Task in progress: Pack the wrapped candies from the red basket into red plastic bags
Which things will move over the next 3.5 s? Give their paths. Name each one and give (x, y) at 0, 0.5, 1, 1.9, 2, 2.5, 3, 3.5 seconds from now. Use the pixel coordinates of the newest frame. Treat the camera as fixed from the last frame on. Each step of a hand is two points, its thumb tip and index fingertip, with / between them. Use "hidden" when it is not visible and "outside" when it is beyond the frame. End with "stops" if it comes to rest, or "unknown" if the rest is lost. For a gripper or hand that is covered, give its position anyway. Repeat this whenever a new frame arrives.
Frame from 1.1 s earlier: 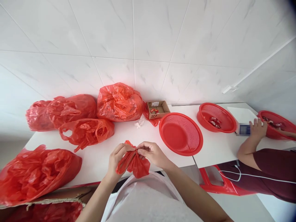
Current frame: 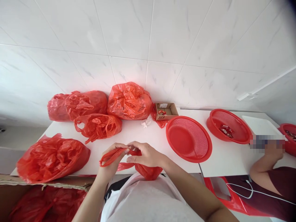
small red plastic bag: (144, 166) (148, 153) (138, 151) (143, 155) (141, 151) (136, 149) (135, 156) (135, 159)
left hand: (128, 150)/(127, 150) (139, 155)/(137, 143) (126, 139)/(127, 144) (142, 141)/(142, 154) (140, 141)/(142, 151) (138, 150)/(138, 149) (136, 148)/(133, 144) (136, 150)/(138, 148)
right hand: (128, 158)/(125, 154) (156, 132)/(148, 141) (155, 150)/(155, 163) (142, 136)/(139, 134) (145, 133)/(144, 132) (148, 149)/(145, 149) (142, 150)/(138, 150) (140, 150)/(138, 152)

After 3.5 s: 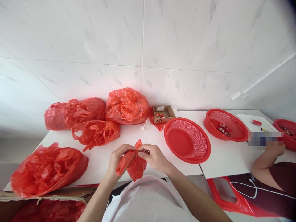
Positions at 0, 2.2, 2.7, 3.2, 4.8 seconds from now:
small red plastic bag: (135, 163) outside hidden hidden hidden
right hand: (138, 154)/(136, 156) (145, 162)/(147, 166) (149, 160)/(150, 165) (135, 154)/(134, 150) (150, 163)/(148, 163)

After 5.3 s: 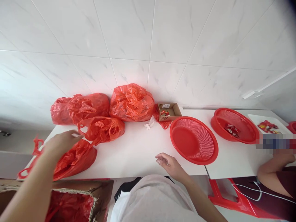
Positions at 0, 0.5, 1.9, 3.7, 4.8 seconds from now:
small red plastic bag: hidden (90, 116) (156, 149) (171, 153) (164, 156)
left hand: (84, 136)/(79, 138) (76, 111)/(79, 113) (136, 147)/(142, 140) (156, 151)/(157, 148) (152, 154)/(153, 144)
right hand: (159, 160)/(156, 160) (157, 157)/(155, 158) (173, 159)/(174, 162) (185, 158)/(182, 155) (190, 138)/(188, 134)

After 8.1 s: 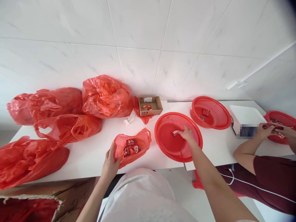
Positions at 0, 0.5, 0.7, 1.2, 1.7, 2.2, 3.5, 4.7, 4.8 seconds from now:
small red plastic bag: (131, 148) (130, 148) (130, 148) (130, 147) (125, 151) (123, 151) (122, 157) (138, 166) (140, 161)
red wrapped candy: (175, 133) (159, 139) (161, 138) (158, 128) hidden hidden hidden hidden hidden
left hand: (118, 156)/(113, 142) (117, 153)/(108, 143) (115, 153)/(107, 144) (111, 149)/(110, 152) (107, 163)/(103, 161) (99, 161)/(97, 165) (127, 151)/(133, 153) (136, 145)/(140, 145) (135, 144)/(139, 147)
right hand: (176, 128)/(180, 123) (165, 133)/(163, 132) (162, 137)/(161, 134) (153, 131)/(153, 128) (147, 135)/(147, 127) (144, 131)/(143, 127) (131, 138)/(124, 135) (124, 133)/(126, 136) (129, 129)/(129, 128)

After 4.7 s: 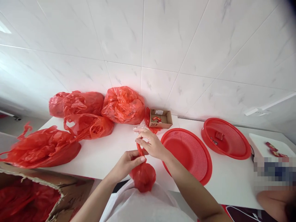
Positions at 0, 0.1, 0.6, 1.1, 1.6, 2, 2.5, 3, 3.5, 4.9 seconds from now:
small red plastic bag: (143, 175) (146, 171) (135, 161) (132, 156) (141, 155) (139, 153) (145, 159) (147, 153) (139, 153) (132, 167)
left hand: (145, 153)/(148, 155) (145, 152)/(147, 157) (136, 145)/(135, 156) (135, 145)/(136, 154) (138, 143)/(139, 151) (137, 143)/(141, 147) (146, 150)/(149, 153) (144, 151)/(147, 156) (135, 147)/(136, 146) (132, 159)/(135, 157)
right hand: (137, 139)/(137, 143) (141, 136)/(141, 136) (134, 164)/(134, 161) (132, 159)/(130, 157) (142, 143)/(136, 140) (153, 136)/(151, 143) (163, 131)/(164, 129) (152, 144)/(148, 146) (158, 151)/(155, 153) (136, 165)/(136, 163)

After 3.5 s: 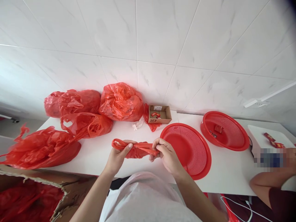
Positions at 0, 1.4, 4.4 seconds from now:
small red plastic bag: (137, 150) (131, 164) hidden
red plastic basket: (185, 151) (185, 151) (201, 132)
left hand: (133, 143)/(135, 142) (131, 156)/(133, 154) (183, 144)/(176, 138)
right hand: (156, 146)/(154, 148) (134, 161)/(135, 160) unknown

